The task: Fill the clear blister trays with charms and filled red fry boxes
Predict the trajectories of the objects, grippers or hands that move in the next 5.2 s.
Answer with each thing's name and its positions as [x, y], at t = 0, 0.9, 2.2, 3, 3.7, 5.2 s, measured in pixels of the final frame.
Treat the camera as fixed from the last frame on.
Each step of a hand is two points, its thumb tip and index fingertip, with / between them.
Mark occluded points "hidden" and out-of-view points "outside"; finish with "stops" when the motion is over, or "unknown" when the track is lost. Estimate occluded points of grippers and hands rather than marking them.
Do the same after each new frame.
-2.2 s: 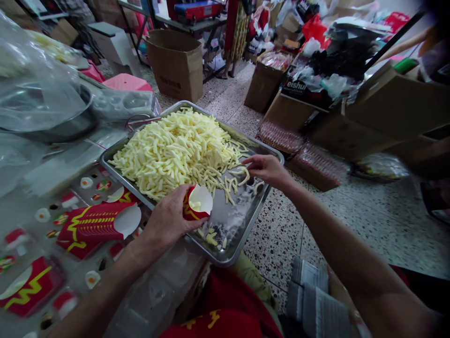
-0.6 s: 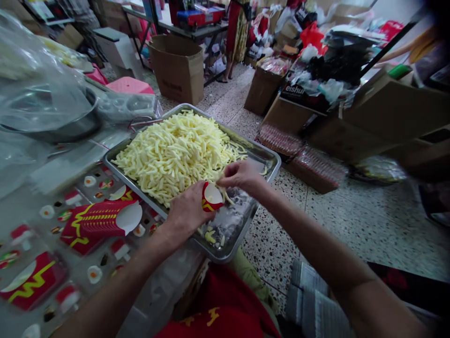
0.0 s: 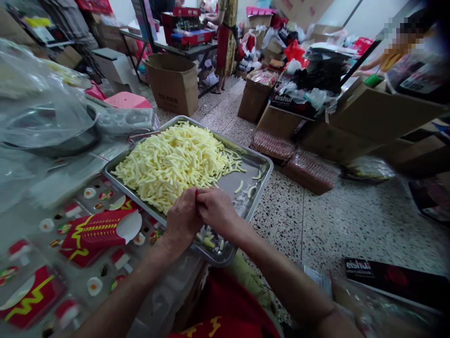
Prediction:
red fry box with yellow W: [198, 202] [210, 201] outside outside stops
red fry box with yellow W: hidden hidden hidden [117, 231] [145, 232] [198, 211]
left hand: [201, 204]/[197, 194] [217, 211]/[206, 193] outside [121, 239]/[129, 215] [165, 241]/[146, 207] [208, 223]/[197, 192]
right hand: [200, 202]/[197, 208] [237, 183]/[235, 180] outside [114, 237]/[112, 244] [199, 207]/[194, 207] [231, 194]/[224, 192]

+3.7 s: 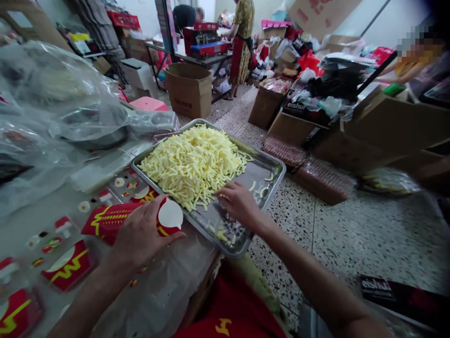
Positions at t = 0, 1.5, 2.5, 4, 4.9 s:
red fry box with yellow W: [169, 217] [215, 204] [215, 180] [202, 182] [192, 214]
left hand: [185, 227]/[171, 196] [224, 216]/[215, 187] [229, 190]/[218, 164] [216, 184]/[207, 164] [200, 223]/[190, 192]
right hand: [216, 200]/[211, 200] [244, 192]/[237, 190] [254, 200]/[246, 199] [213, 178]/[207, 174] [233, 219]/[231, 216]

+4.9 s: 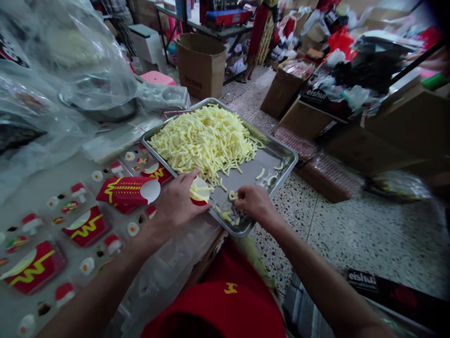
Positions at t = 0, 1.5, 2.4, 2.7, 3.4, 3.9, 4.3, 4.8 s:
red fry box with yellow W: [200, 192] [209, 181] [198, 190] [181, 200] [49, 260] [41, 279] outside outside
left hand: [207, 202]/[199, 171] [220, 190]/[207, 157] [210, 204]/[192, 173] [192, 207]/[173, 181] [84, 259]/[20, 244] [67, 280]/[6, 271] [32, 305]/outside outside
right hand: [238, 203]/[236, 199] [234, 168]/[227, 168] [223, 178]/[226, 177] [178, 193]/[179, 196] [42, 278]/[27, 269] [4, 311]/[32, 294] outside outside

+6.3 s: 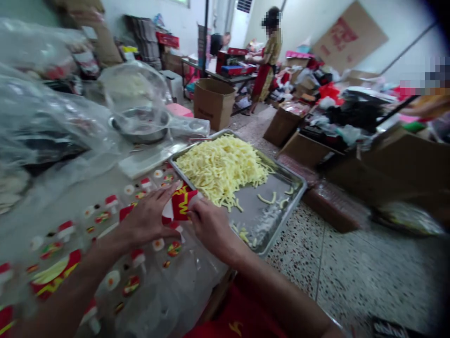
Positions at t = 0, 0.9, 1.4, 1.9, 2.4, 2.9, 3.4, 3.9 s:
red fry box with yellow W: [184, 206] [220, 205] [224, 204] [220, 205] [220, 205] [228, 200] [241, 202] [251, 195]
stack of nested red fry boxes: [134, 212] [156, 209] stops
left hand: [184, 225]/[186, 187] [231, 216]/[220, 185] [234, 215]/[223, 183] [234, 218]/[223, 186] [233, 218]/[222, 185] [235, 211]/[231, 180] [240, 215]/[240, 188] [259, 203]/[256, 176]
right hand: [194, 214]/[192, 218] [266, 189]/[258, 185] [254, 212]/[249, 211] [261, 194]/[262, 196] [267, 196]/[271, 195] [253, 204]/[253, 206] [259, 200]/[256, 200] [257, 181]/[255, 181]

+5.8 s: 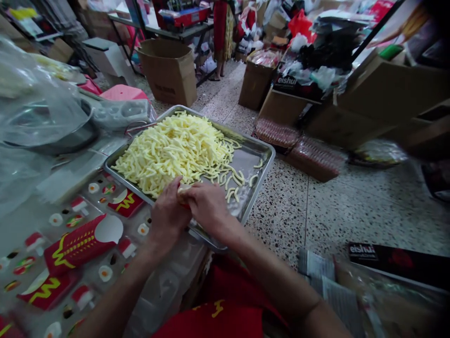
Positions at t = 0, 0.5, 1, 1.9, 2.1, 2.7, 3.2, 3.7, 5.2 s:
red fry box with yellow W: [184, 196] [191, 196] [197, 199] [29, 331] outside outside outside stops
red fry box with yellow W: hidden hidden hidden hidden hidden hidden hidden [104, 235] [200, 206]
left hand: [189, 197]/[184, 179] [203, 203]/[189, 174] [209, 211]/[198, 177] [127, 245]/[106, 226] outside outside outside [109, 254]/[102, 221] [204, 215]/[201, 182]
right hand: [188, 198]/[183, 202] [218, 193]/[208, 190] [232, 190]/[229, 191] [111, 270]/[116, 281] outside outside [45, 294]/[46, 288] unknown

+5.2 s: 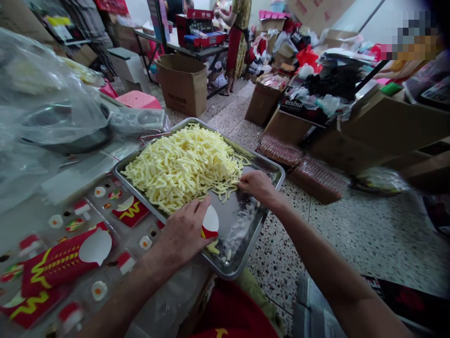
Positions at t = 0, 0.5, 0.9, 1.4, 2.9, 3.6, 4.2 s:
red fry box with yellow W: [209, 223] [218, 211] [220, 235] [214, 222] [164, 229] [131, 258] outside
left hand: [211, 232]/[212, 197] [221, 226]/[216, 198] [221, 240]/[226, 214] [221, 241]/[220, 201] [187, 241]/[167, 205] [142, 255]/[125, 231] outside
right hand: [240, 183]/[241, 186] [238, 198]/[233, 198] [221, 229]/[214, 234] [229, 200]/[220, 194] [198, 211]/[204, 204] [134, 260]/[139, 272] outside

